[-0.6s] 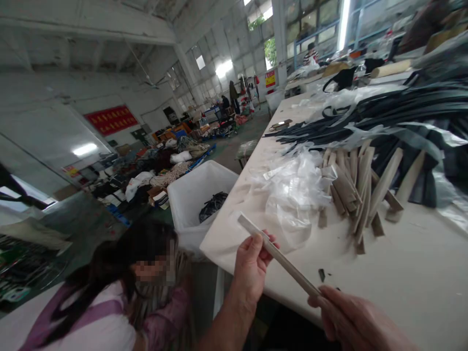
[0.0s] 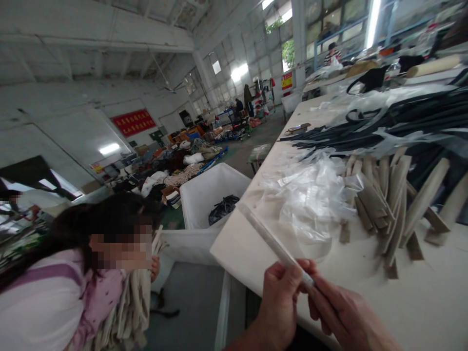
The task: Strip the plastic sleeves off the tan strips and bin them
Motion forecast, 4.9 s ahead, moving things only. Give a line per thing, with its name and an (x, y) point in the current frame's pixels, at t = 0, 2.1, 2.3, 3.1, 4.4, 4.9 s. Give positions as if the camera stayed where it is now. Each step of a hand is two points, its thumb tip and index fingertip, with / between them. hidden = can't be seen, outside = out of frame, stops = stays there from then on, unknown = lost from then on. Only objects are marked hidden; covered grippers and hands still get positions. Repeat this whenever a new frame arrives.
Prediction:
bunch of tan strips: (397, 210) (397, 210) (397, 210) outside outside outside
right hand: (306, 289)/(305, 303) (456, 250)/(455, 253) (400, 200)/(417, 198) (456, 169)/(448, 173) unknown

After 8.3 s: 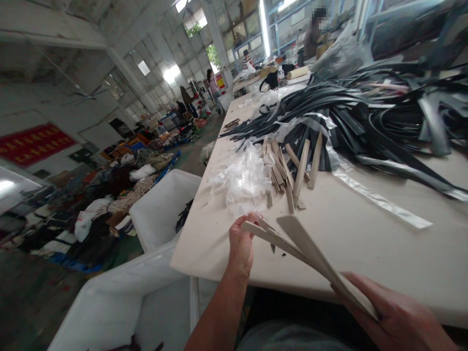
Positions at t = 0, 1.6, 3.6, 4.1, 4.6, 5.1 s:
bunch of tan strips: (325, 268) (310, 239) hidden (433, 211) (329, 203) (299, 213)
clear plastic sleeve: hidden hidden hidden hidden (271, 231) (281, 230)
left hand: (254, 214)/(256, 219) (272, 232)/(276, 233) (203, 230)/(203, 227) (258, 213)/(259, 211) (262, 228)/(269, 228) (234, 202)/(230, 202)
right hand: (342, 295)/(332, 287) (299, 261)/(305, 284) unknown

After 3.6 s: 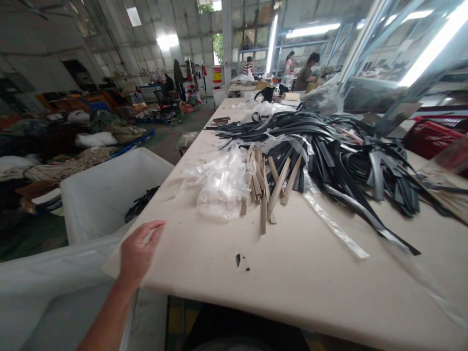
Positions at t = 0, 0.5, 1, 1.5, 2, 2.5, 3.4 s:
bunch of tan strips: hidden (392, 252) (308, 226) (279, 231) (267, 218) (308, 249) (282, 246)
tan strip: hidden hidden hidden hidden hidden (289, 259) (269, 259)
clear plastic sleeve: hidden hidden (242, 242) (256, 245) (253, 254) (222, 228) (256, 246)
left hand: (162, 228)/(164, 225) (230, 219)/(231, 216) (234, 238)/(241, 239) (210, 203)/(205, 202) (256, 265)/(257, 272) (220, 223)/(219, 225) (257, 243)/(256, 253)

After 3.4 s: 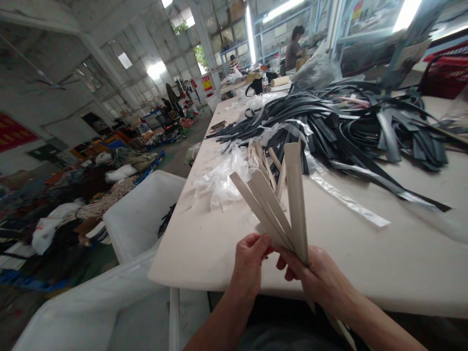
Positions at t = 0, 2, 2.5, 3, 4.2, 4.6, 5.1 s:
bunch of tan strips: (287, 229) hidden hidden (351, 210) (258, 242) (250, 216) (246, 222)
tan strip: (278, 244) (76, 311) (149, 324) hidden hidden hidden hidden
clear plastic sleeve: hidden hidden hidden hidden (238, 244) (254, 256) (258, 256)
left hand: (263, 231)/(265, 240) (73, 281)/(85, 274) (138, 260)/(147, 259) (278, 236)/(270, 238) (250, 269)/(257, 270) (244, 253)/(255, 256) (258, 254)/(263, 261)

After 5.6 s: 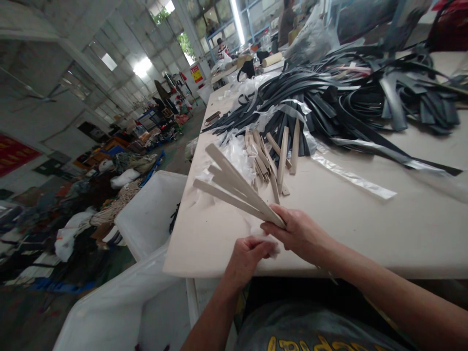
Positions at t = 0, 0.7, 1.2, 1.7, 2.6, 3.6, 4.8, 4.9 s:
bunch of tan strips: (256, 205) hidden hidden (300, 224) (266, 217) (249, 224) (322, 191) (330, 188)
tan strip: hidden hidden hidden (277, 235) (250, 235) (230, 241) hidden hidden
clear plastic sleeve: (266, 242) (235, 208) (235, 210) (241, 212) (255, 241) (232, 247) hidden hidden
left hand: (271, 239)/(275, 250) (227, 202)/(232, 204) (228, 204)/(233, 206) (245, 214)/(250, 216) (239, 224)/(250, 226) (221, 240)/(233, 239) (231, 198)/(234, 195) (249, 187)/(247, 179)

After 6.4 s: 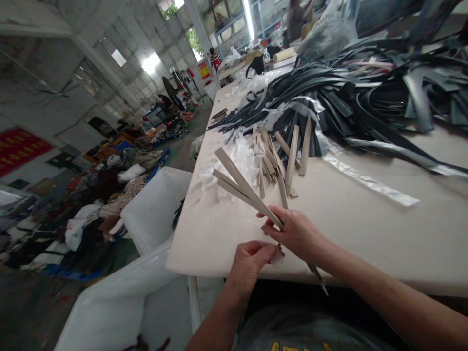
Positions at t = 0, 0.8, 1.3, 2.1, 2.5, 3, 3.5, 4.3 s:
bunch of tan strips: (262, 207) (312, 236) (307, 233) (289, 227) (285, 221) (283, 223) (269, 184) (266, 171)
tan strip: hidden (295, 237) (293, 236) (278, 232) (269, 228) (266, 232) (250, 252) (168, 286)
clear plastic sleeve: (276, 248) (252, 213) (252, 213) (266, 220) (274, 233) (270, 236) (248, 248) (153, 273)
left hand: (274, 245)/(280, 251) (244, 209)/(248, 211) (245, 209)/(248, 212) (280, 234)/(282, 239) (268, 224)/(276, 229) (251, 218)/(255, 215) (236, 222)/(252, 231) (136, 255)/(137, 249)
right hand: (266, 226)/(260, 219) (320, 262)/(323, 276) (315, 260)/(319, 273) (297, 251)/(300, 264) (290, 246)/(292, 258) (285, 250)/(290, 264) (258, 188)/(254, 191) (252, 186)/(254, 186)

